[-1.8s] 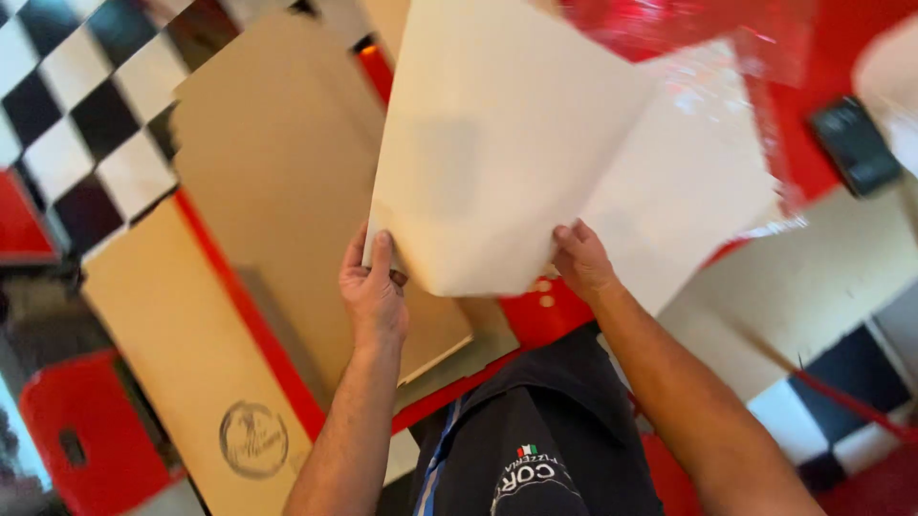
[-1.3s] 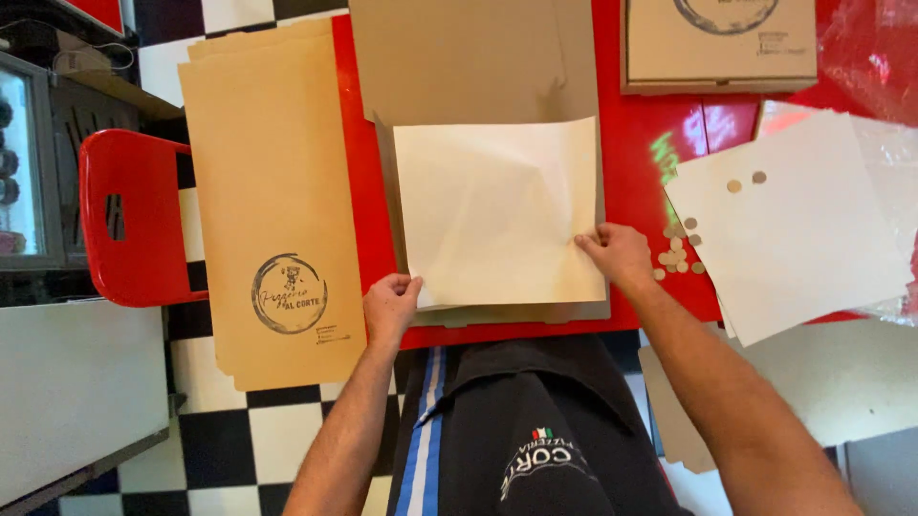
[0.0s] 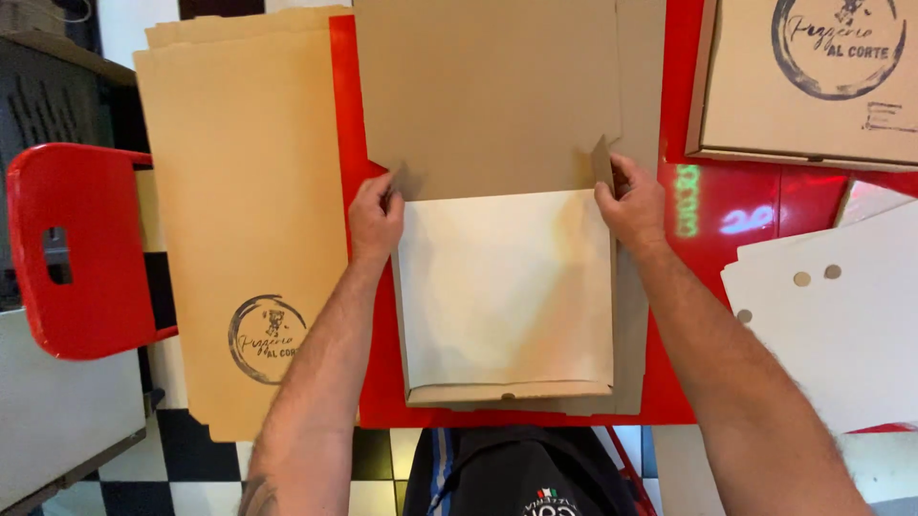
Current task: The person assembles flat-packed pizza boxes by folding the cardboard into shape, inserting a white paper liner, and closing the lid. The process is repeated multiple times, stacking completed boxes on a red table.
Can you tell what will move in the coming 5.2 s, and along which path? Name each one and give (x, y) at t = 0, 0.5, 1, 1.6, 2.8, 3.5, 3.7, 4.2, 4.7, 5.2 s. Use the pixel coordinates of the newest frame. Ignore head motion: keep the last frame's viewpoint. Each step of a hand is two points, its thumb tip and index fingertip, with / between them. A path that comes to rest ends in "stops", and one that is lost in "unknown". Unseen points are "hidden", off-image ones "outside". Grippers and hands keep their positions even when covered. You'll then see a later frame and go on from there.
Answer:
white paper liner: (505, 290) (505, 290) (505, 290) (498, 348) (505, 409) hidden hidden hidden hidden hidden
brown cardboard pizza box: (499, 179) (503, 176) (497, 194) (494, 247) (514, 301) (532, 422) (519, 381) (504, 354) (497, 325) (518, 314)
left hand: (396, 193)/(395, 174) (398, 143)/(383, 139) (400, 133)/(390, 90) (394, 249)/(397, 227) (333, 295)/(339, 263) (376, 511)/(374, 444) (383, 463)/(387, 393) (426, 488)/(402, 376) (425, 428)/(415, 396) (416, 387)/(407, 352)
right hand: (597, 185)/(607, 158) (599, 153)/(606, 134) (590, 132)/(608, 82) (589, 258)/(591, 233) (660, 271)/(648, 231) (660, 510)/(665, 438) (622, 508)/(620, 385) (595, 485)/(604, 384) (590, 435)/(577, 410) (618, 379)/(608, 361)

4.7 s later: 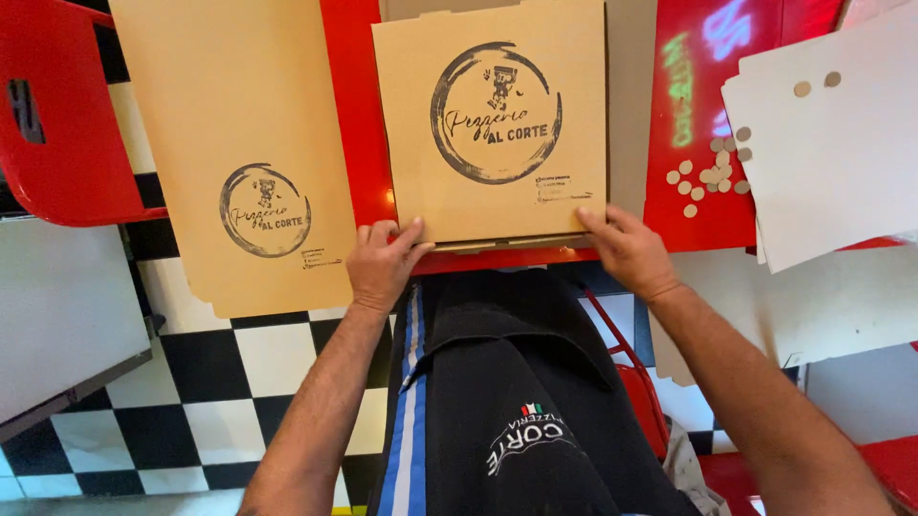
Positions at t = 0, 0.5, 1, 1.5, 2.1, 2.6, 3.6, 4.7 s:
brown cardboard pizza box: (495, 126) (515, 119) outside outside stops
brown cardboard pizza box: (628, 100) (628, 100) (628, 100) (501, 9) outside outside (487, 100) (480, 119)
left hand: (427, 251)/(415, 216) (416, 198)/(404, 177) (478, 123)/(469, 117) (402, 138)/(370, 122) (405, 110)/(389, 105) (391, 126)/(380, 77) (372, 232)/(396, 216) (424, 275)/(422, 219)
right hand: (590, 241)/(578, 210) (619, 173)/(607, 172) outside (618, 101)/(653, 74) (625, 105)/(645, 86) (592, 85)/(608, 54) (619, 207)/(598, 194) (579, 229)/(561, 209)

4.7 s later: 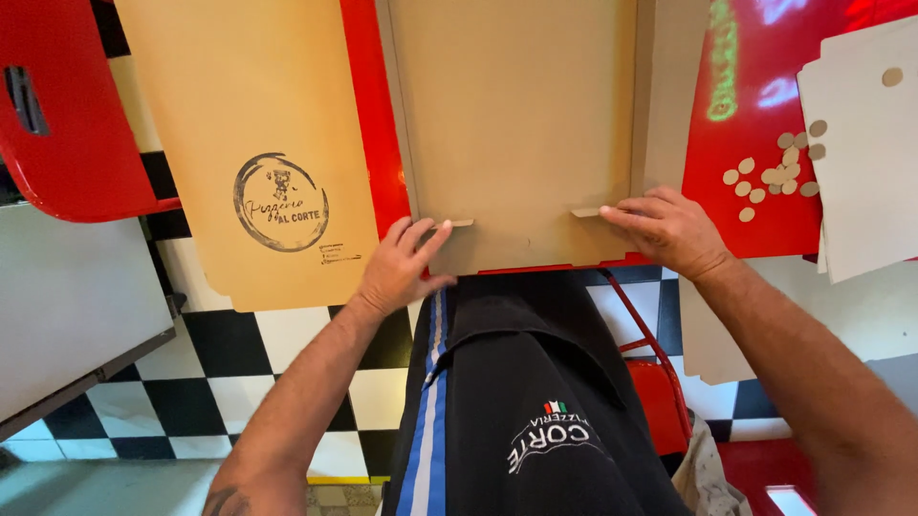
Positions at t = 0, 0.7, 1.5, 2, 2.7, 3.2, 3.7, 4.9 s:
brown cardboard pizza box: (514, 107) (506, 91) (506, 82) (507, 78) outside outside stops
left hand: (449, 282)/(448, 222) (441, 253)/(439, 234) (464, 247)/(466, 229) (440, 245)/(442, 241) (435, 269)/(453, 245) (831, 250)/(834, 229) (898, 288)/(902, 257) (915, 284)/(889, 267)
right hand: (623, 235)/(604, 213) (623, 239)/(609, 216) (591, 236)/(594, 215) (570, 235)/(589, 228) (670, 181)/(664, 178) (859, 262)/(842, 279) (876, 279)/(860, 274) (887, 278)/(867, 269)

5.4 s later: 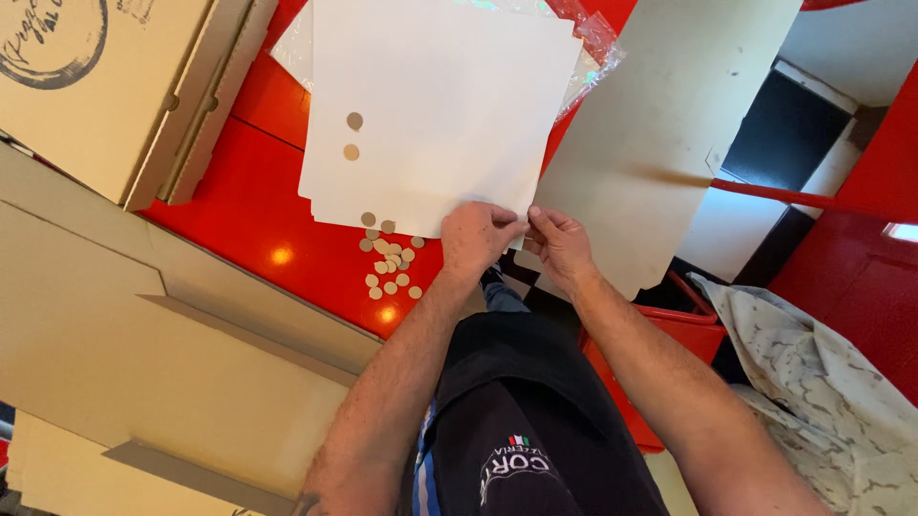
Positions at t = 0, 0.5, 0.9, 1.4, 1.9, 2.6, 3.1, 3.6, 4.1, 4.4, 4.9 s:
white paper liner: (435, 122) (437, 123) (437, 114) (437, 114) (436, 114) (451, 132) (372, 140) outside outside outside (141, 512)
left hand: (527, 227)/(512, 221) (517, 222)/(510, 218) (522, 219)/(507, 216) (525, 226)/(508, 218) (523, 224)/(507, 215) (483, 198)/(478, 194) (443, 284)/(420, 259) (297, 378)/(276, 349) (216, 496)/(289, 407) (196, 477)/(269, 382) (222, 493)/(232, 476)
right hand: (535, 210)/(526, 213) (538, 208)/(527, 210) (529, 201)/(523, 199) (530, 206)/(524, 201) (528, 206)/(517, 207) (532, 207)/(535, 197) (438, 141)/(466, 136) (175, 374)/(165, 328) (214, 467)/(190, 427) outside/(148, 489) (274, 358)/(297, 341)

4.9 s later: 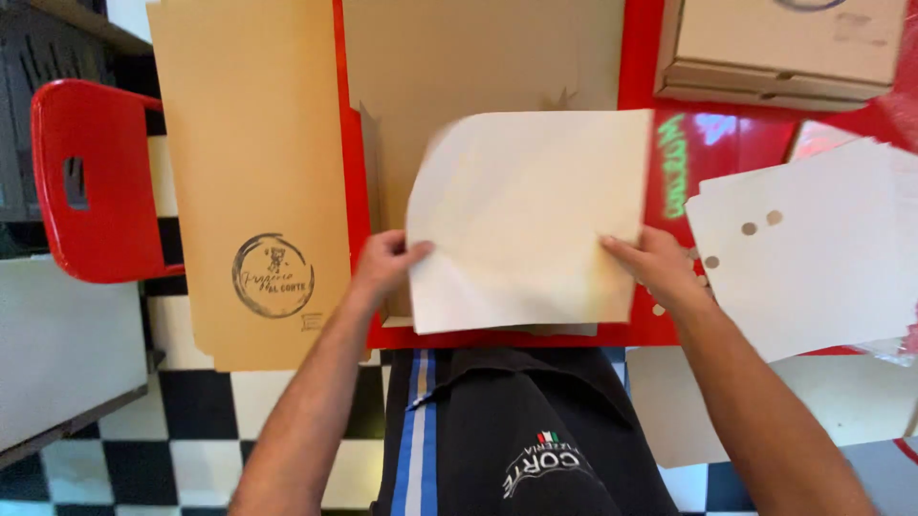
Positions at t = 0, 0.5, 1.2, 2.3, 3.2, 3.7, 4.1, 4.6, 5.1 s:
brown cardboard pizza box: (480, 79) (480, 79) (468, 118) (466, 156) (461, 186) (459, 212) (461, 189) (463, 199) (482, 253)
white paper liner: (525, 222) (471, 216) (457, 189) (457, 189) (447, 251) (443, 261) (448, 253) (453, 250) (446, 254)
left hand: (429, 247)/(426, 242) (400, 253)/(384, 257) (375, 135)/(367, 124) (381, 96)/(368, 54) (386, 200)/(381, 183) (377, 193)/(371, 190) (388, 192)/(384, 177) (383, 178)/(390, 174) (311, 230)/(326, 195)
right hand: (606, 240)/(609, 247) (547, 242)/(565, 246) (557, 117)/(570, 108) (547, 93)/(563, 46) (545, 177)/(550, 147) (537, 179)/(539, 175) (533, 174)/(534, 163) (536, 166)/(539, 159) (594, 210)/(578, 184)

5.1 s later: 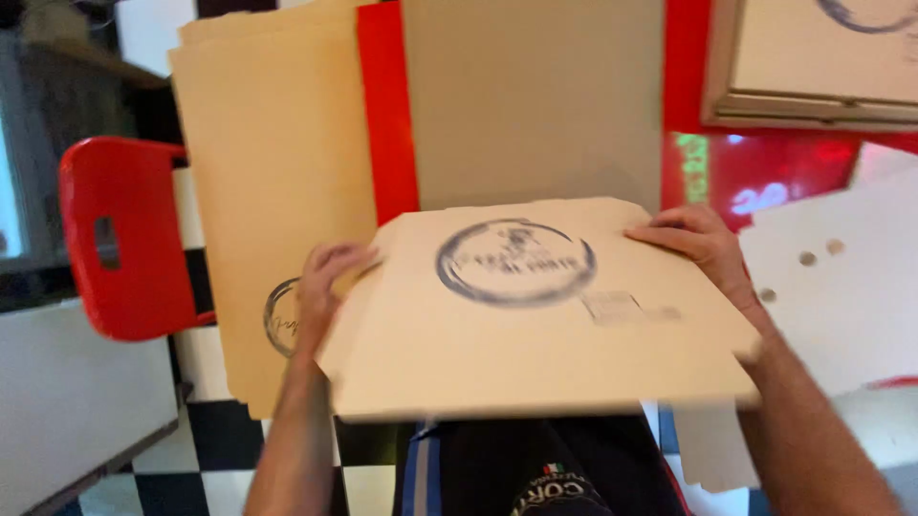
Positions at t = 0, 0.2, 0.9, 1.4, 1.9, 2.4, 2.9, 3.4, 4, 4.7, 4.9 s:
brown cardboard pizza box: (534, 308) (527, 275) (516, 337) (502, 294) (507, 281) (502, 271) (543, 215) outside outside stops
white paper liner: (522, 345) (535, 374) hidden hidden hidden hidden hidden hidden hidden hidden hidden
brown cardboard pizza box: (534, 100) (534, 100) (534, 100) (534, 100) (534, 100) (534, 100) (534, 100) (534, 100) (543, 138) (549, 229) (542, 226)
left hand: (351, 287)/(365, 250) (377, 289)/(381, 253) (422, 475)/(409, 380) (444, 418)/(416, 346) (436, 381)/(418, 349) (423, 367)/(408, 352) (435, 324)/(422, 291) (510, 313)/(510, 308) (433, 277)/(408, 260) (442, 295)/(441, 295) (431, 288)/(422, 269)
right hand: (652, 257)/(633, 232) (655, 260)/(652, 207) (645, 496)/(633, 375) (588, 407)/(593, 334) (592, 379)/(583, 352) (580, 359)/(612, 328) (652, 321)/(648, 296) outside (629, 272)/(650, 248) (641, 300)/(669, 275) (641, 291)/(656, 272)

